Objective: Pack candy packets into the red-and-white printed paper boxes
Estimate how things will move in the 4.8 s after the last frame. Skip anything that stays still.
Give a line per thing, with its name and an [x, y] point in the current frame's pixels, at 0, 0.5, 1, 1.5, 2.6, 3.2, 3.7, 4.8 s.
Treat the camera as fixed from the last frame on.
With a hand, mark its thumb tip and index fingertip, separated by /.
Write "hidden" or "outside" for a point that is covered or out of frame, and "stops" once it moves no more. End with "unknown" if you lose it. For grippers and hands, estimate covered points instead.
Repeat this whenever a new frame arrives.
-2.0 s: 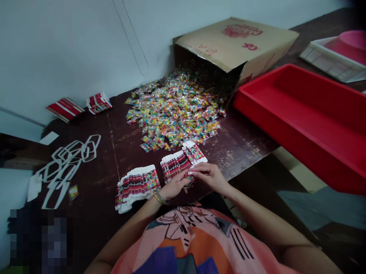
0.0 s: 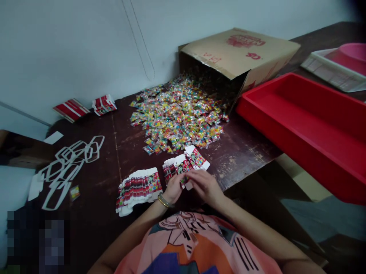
red-and-white printed paper box: [185, 178] [191, 192] [191, 190] [189, 199] [190, 206] [190, 206] [179, 202] [192, 180]
colorful candy packet: hidden hidden hidden hidden hidden hidden [217, 132] [192, 168]
left hand: [188, 174]/[190, 174] [201, 197]/[200, 192] [203, 194]/[197, 191] [189, 191]/[184, 182] [188, 205]/[191, 184] [190, 203]/[193, 184] [177, 206]/[184, 189] [200, 187]/[197, 171]
right hand: [189, 184]/[182, 176] [193, 191]/[197, 191] [196, 185]/[197, 188] [195, 184]/[196, 184] [189, 197]/[184, 201] [192, 196]/[186, 199] [213, 141]/[211, 135] [196, 164]/[192, 163]

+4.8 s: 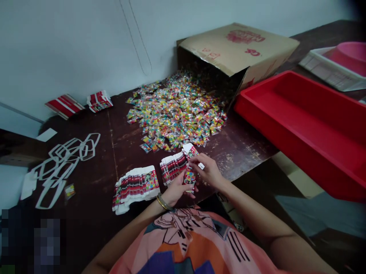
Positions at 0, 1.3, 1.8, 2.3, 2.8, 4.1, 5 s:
red-and-white printed paper box: [189, 179] [188, 180] [193, 190] hidden hidden hidden hidden
red-and-white printed paper box: [194, 154] [194, 154] [194, 154] [194, 156] [186, 167] [192, 203] [182, 201]
left hand: [197, 186]/[195, 169] [188, 177]/[194, 177] [195, 183]/[201, 177] [190, 177]/[193, 174] [190, 173]/[190, 171] [191, 193]/[191, 183] [178, 204]/[189, 189]
right hand: [193, 163]/[190, 161] [192, 180]/[185, 177] [200, 183]/[194, 176] [195, 165]/[193, 152] [190, 183]/[184, 179] [191, 195]/[189, 191] [202, 146]/[198, 140]

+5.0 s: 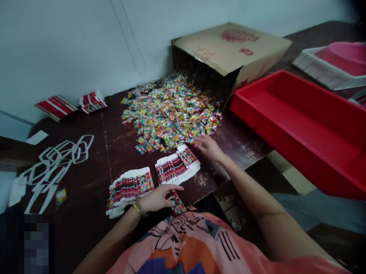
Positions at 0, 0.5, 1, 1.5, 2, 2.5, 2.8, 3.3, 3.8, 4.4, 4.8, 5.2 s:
red-and-white printed paper box: [177, 203] [177, 175] [181, 187] [180, 183] [182, 181] [180, 186] [181, 187] [227, 201] hidden hidden hidden hidden
red-and-white printed paper box: [188, 158] [188, 158] [188, 158] [188, 158] [188, 158] [188, 158] [188, 158] [188, 158] [186, 158] [185, 159] [177, 175] [175, 186]
colorful candy packet: [195, 142] [199, 154] [181, 174] hidden hidden hidden hidden hidden hidden hidden hidden hidden
left hand: [174, 206]/[184, 190] [183, 180]/[182, 173] [183, 177]/[188, 183] [179, 173]/[188, 180] [183, 182]/[187, 178] [184, 186]/[188, 180] [184, 187]/[189, 183] [191, 182]/[194, 175] [184, 180]/[186, 178] [181, 176]/[186, 174] [182, 188]/[183, 183] [182, 198]/[184, 194]
right hand: [197, 146]/[193, 141] [202, 153]/[199, 149] [184, 174]/[183, 175] [189, 172]/[185, 168] [185, 183]/[181, 177] [183, 177]/[178, 176] [185, 178]/[181, 177] [208, 180]/[204, 182] [191, 164]/[186, 161] [188, 170]/[186, 168] [179, 181]/[176, 170] [176, 188]/[172, 178]

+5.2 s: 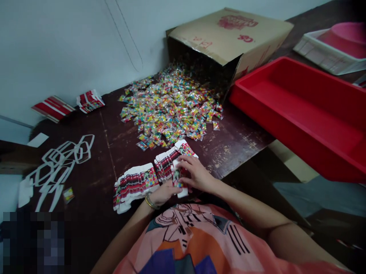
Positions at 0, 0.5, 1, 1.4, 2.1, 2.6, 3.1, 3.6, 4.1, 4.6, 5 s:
red-and-white printed paper box: [179, 179] [182, 190] [193, 192] [195, 191] [192, 195] [188, 198] [175, 179] [185, 177] stops
colorful candy packet: [216, 126] [216, 126] [216, 126] [216, 126] [216, 126] [216, 126] [199, 170] [188, 164] hidden hidden hidden
left hand: [186, 191]/[188, 187] [191, 198]/[189, 193] [187, 183]/[182, 178] [193, 187]/[192, 181] [191, 189]/[197, 179] [190, 194]/[196, 180] [182, 181]/[182, 172] [191, 181]/[190, 173] [184, 168]/[193, 178] [183, 168]/[193, 174] [186, 173]/[192, 172]
right hand: [180, 182]/[176, 172] [187, 187]/[188, 191] [195, 179]/[195, 173] [200, 178]/[199, 180] [190, 185]/[188, 186] [201, 145]/[197, 141] [200, 171]/[199, 169] [192, 168]/[188, 159] [190, 173]/[185, 173] [195, 168]/[191, 161] [189, 173]/[182, 172]

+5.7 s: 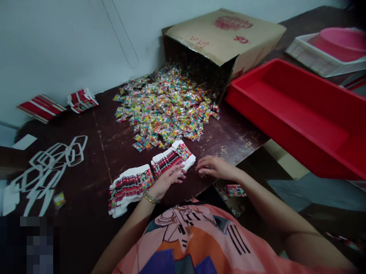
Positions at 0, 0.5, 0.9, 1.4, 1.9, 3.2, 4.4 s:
red-and-white printed paper box: [184, 151] [182, 152] [177, 179] [179, 182] [183, 200] [163, 200] [178, 179]
colorful candy packet: hidden hidden hidden hidden hidden [215, 119] [182, 177]
left hand: [183, 172]/[186, 167] [177, 170]/[181, 165] [184, 180]/[184, 180] [185, 176]/[183, 178] [182, 187]/[182, 190] [165, 205]/[167, 198] [182, 187]/[180, 168]
right hand: [200, 171]/[195, 170] [184, 157]/[181, 158] [180, 174]/[175, 168] [183, 175]/[182, 173] [187, 191]/[185, 188] [215, 125]/[214, 121] [189, 177]/[185, 176]

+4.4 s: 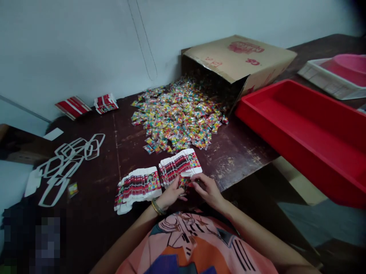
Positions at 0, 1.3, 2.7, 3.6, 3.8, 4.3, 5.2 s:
red-and-white printed paper box: [193, 161] [193, 161] [189, 191] [192, 188] [194, 201] [187, 192] [188, 207]
left hand: [187, 191]/[186, 173] [186, 181]/[191, 181] [199, 191]/[199, 192] [197, 199]/[199, 183] [202, 209]/[200, 206] [188, 187]/[182, 177] [186, 197]/[188, 182]
right hand: [195, 182]/[191, 181] [187, 186]/[182, 183] [193, 185]/[189, 179] [190, 192]/[191, 190] [196, 197]/[194, 197] [192, 184]/[192, 182] [185, 197]/[185, 201]

